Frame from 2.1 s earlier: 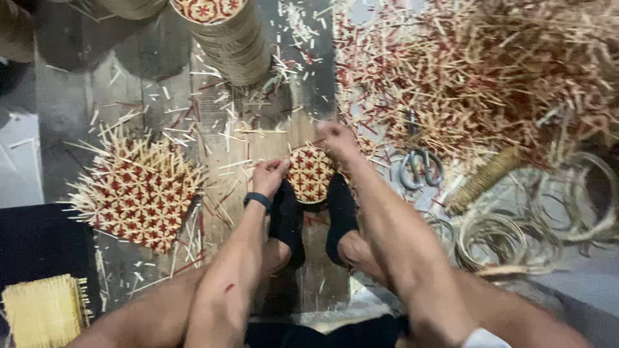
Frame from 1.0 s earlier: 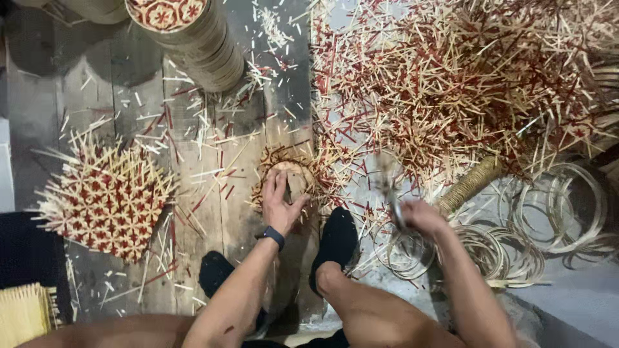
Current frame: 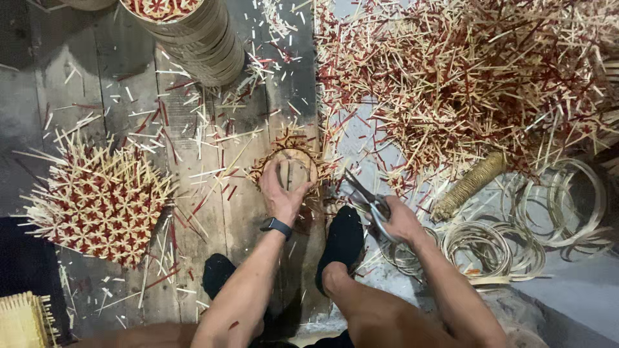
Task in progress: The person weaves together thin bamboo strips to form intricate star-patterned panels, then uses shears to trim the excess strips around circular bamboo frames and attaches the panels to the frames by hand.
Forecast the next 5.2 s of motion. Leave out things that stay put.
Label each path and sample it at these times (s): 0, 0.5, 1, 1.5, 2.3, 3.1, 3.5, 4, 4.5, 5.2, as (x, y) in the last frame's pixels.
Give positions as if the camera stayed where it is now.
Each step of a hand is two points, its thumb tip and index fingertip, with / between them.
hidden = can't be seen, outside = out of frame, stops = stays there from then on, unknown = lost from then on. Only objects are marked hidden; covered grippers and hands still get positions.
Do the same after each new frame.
metal shears: (368, 203) (342, 202) (352, 198) (350, 181) (346, 178) (341, 173) (340, 174) (338, 175) (335, 177) (359, 188)
round wooden mold: (292, 171) (294, 170) (297, 172) (303, 174) (301, 176) (304, 183) (298, 183) (299, 184) (299, 186) (291, 187)
round star-patterned woven tray: (292, 158) (293, 156) (297, 159) (300, 160) (297, 160) (298, 164) (295, 167) (297, 169) (295, 169) (289, 181)
left hand: (310, 183)/(279, 162) (314, 181)/(277, 160) (316, 183)/(282, 162) (315, 191)/(291, 161) (311, 195)/(305, 164) (301, 204)/(315, 184) (305, 197)/(290, 164) (309, 198)/(293, 165) (309, 203)/(306, 171) (298, 206)/(303, 173)
right hand: (368, 217)/(383, 210) (333, 214)/(355, 206) (356, 205)/(368, 204) (362, 187)/(373, 174) (359, 177)/(369, 169) (357, 181)/(365, 170) (348, 186)/(366, 173) (348, 189)/(366, 176) (345, 184)/(361, 175) (362, 182)/(370, 183)

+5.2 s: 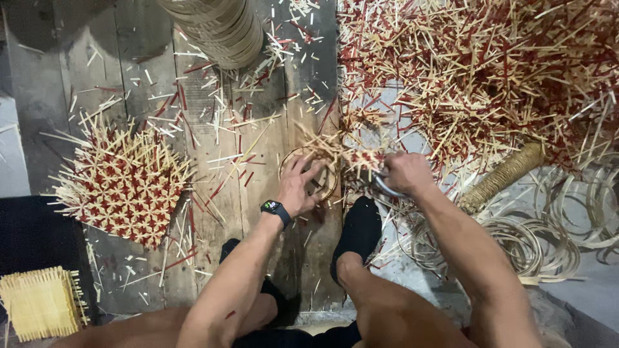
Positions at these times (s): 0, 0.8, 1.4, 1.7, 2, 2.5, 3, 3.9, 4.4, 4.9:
metal shears: (382, 178) (424, 162) stops
round wooden mold: (312, 175) (322, 184) (320, 180) (320, 183) (321, 172) (319, 172) (336, 173) (329, 175) (346, 167) (340, 172)
round star-patterned woven tray: (310, 168) (322, 183) (318, 179) (320, 182) (320, 175) (319, 174) (328, 165) (327, 161) (270, 159) (280, 140)
left hand: (319, 194)/(325, 161) (324, 157)/(320, 151) (295, 172)/(291, 167) (300, 176)/(292, 171) (297, 174)/(295, 169) (302, 186)/(307, 181) (322, 177)/(321, 156) (317, 155)/(315, 150) (235, 139)/(244, 147) (246, 150)/(242, 139)
right hand: (386, 172)/(394, 172) (343, 174)/(344, 172) (343, 182)/(342, 181) (343, 186)/(343, 185) (347, 180)/(345, 183) (341, 183)/(341, 184) (324, 181)/(347, 171) (314, 189)/(340, 171) (358, 177)/(353, 163) (362, 182)/(354, 173)

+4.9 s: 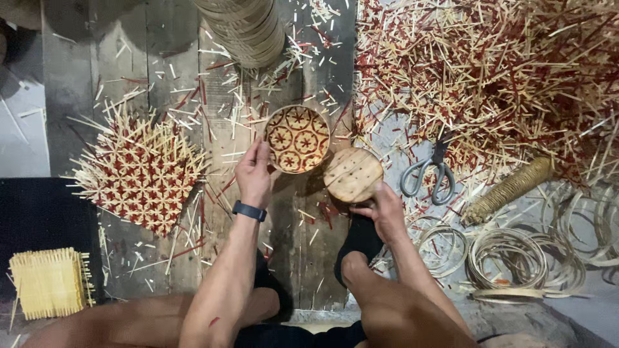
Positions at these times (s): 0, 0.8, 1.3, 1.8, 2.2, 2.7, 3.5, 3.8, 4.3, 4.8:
round wooden mold: (353, 175) hidden hidden hidden (330, 168) stops
round star-patterned woven tray: (297, 139) (338, 161) (341, 166) (345, 166) outside outside outside outside outside hidden
star-patterned woven panel: (141, 174) (141, 174) (141, 174) (141, 174) (141, 174) (141, 174) (144, 159) (131, 165) (239, 155) (300, 180)
star-patterned woven panel: hidden hidden hidden hidden hidden hidden hidden hidden (179, 86) (262, 99)
left hand: (265, 144)/(261, 135) (313, 177)/(308, 164) (319, 180)/(315, 170) (321, 195)/(340, 181) (236, 0)/outside outside (199, 192)/(162, 164) (160, 170)/(164, 163) (275, 186)/(284, 180) (254, 139)/(223, 126)
right hand: (375, 185)/(367, 176) (391, 166)/(389, 166) (366, 176)/(368, 178) (371, 193)/(371, 196) (364, 197)/(365, 199) (360, 194)/(363, 195) (343, 176)/(342, 175) (343, 185)/(339, 194) (377, 168)/(348, 171) (347, 182)/(350, 175)

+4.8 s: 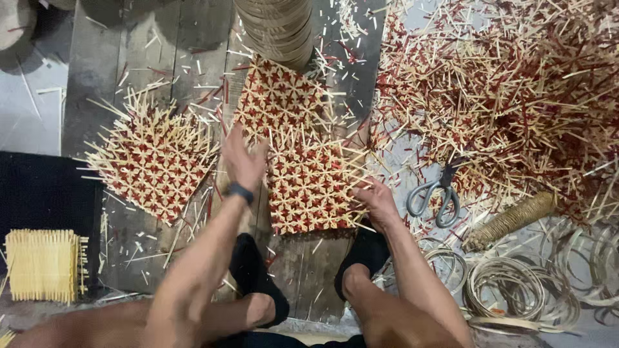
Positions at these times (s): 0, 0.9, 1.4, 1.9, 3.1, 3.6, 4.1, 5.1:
star-patterned woven panel: (311, 186) (320, 196) (335, 193) (323, 181) (319, 174) (436, 148) (323, 172) (327, 169)
star-patterned woven panel: (278, 102) (174, 153) (151, 161) (150, 158) (143, 159) (149, 156) (163, 154) (163, 154)
left hand: (265, 141)/(236, 124) (153, 172)/(148, 172) (133, 185)/(114, 190) (293, 182)/(283, 171) (212, 157)/(180, 148) (206, 165)/(171, 151) (298, 174)/(290, 168) (308, 202)/(321, 174)
right hand: (353, 191)/(357, 184) (361, 193)/(362, 188) (384, 193)/(386, 188) (372, 194)/(371, 189) (351, 188)/(356, 182) (443, 188)/(445, 179) (348, 187)/(355, 180) (359, 180)/(366, 176)

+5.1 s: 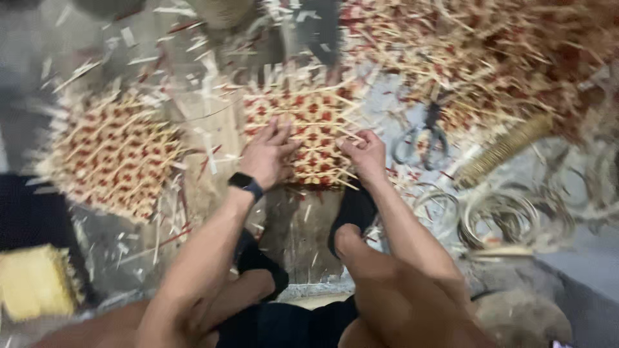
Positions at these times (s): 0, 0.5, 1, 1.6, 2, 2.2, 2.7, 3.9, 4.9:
star-patterned woven panel: (305, 135) (302, 126) stops
bamboo strip hoop: hidden (438, 213) (458, 210) (371, 169) (347, 175) (342, 183) (336, 205) (293, 150) (296, 133)
left hand: (289, 174)/(298, 142) (295, 168)/(303, 134) (304, 149)/(297, 124) (335, 123)/(337, 130) (304, 137)/(315, 138) (300, 151)/(315, 144) (274, 108)/(288, 157) (258, 105)/(249, 123) (265, 129)/(261, 128)
right hand: (340, 142)/(348, 136) (432, 219)/(443, 217) (439, 213)/(439, 213) (413, 181)/(409, 160) (355, 131)/(364, 116) (337, 141)/(344, 129) (310, 173)/(301, 162) (323, 108)/(326, 137) (325, 126)/(329, 120)

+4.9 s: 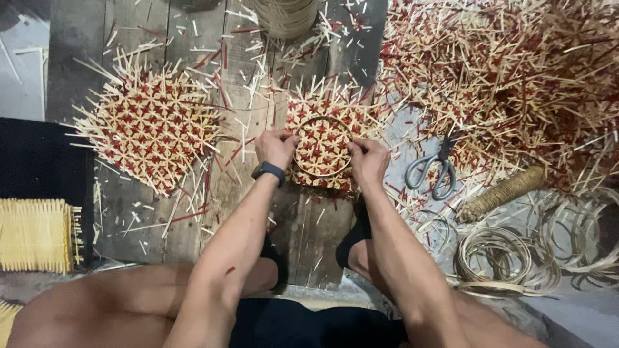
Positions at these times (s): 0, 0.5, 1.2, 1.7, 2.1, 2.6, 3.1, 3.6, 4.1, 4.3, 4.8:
star-patterned woven panel: (326, 140) (326, 140) (326, 140) (340, 136) (341, 142) (344, 144) (333, 149) (330, 157) (323, 149) (323, 153) (351, 118)
bamboo strip hoop: (323, 146) (325, 145) (325, 144) (335, 148) (334, 152) (336, 152) (331, 155) (332, 161) (324, 153) (324, 157) (351, 123)
left hand: (295, 137)/(291, 135) (299, 135)/(293, 134) (296, 137)/(290, 134) (334, 129)/(334, 117) (339, 121)/(337, 118) (339, 122)/(339, 120) (338, 116)/(333, 116) (329, 117)/(321, 105) (305, 125)/(302, 126) (305, 129)/(304, 128) (342, 119)/(333, 100)
right hand: (352, 144)/(357, 139) (356, 143)/(361, 140) (350, 146)/(357, 143) (329, 169)/(334, 180) (320, 175)/(320, 184) (323, 176)/(322, 176) (352, 138)/(354, 148) (335, 111)/(338, 112) (317, 112)/(334, 122) (318, 118)/(332, 126) (487, 126)/(509, 132)

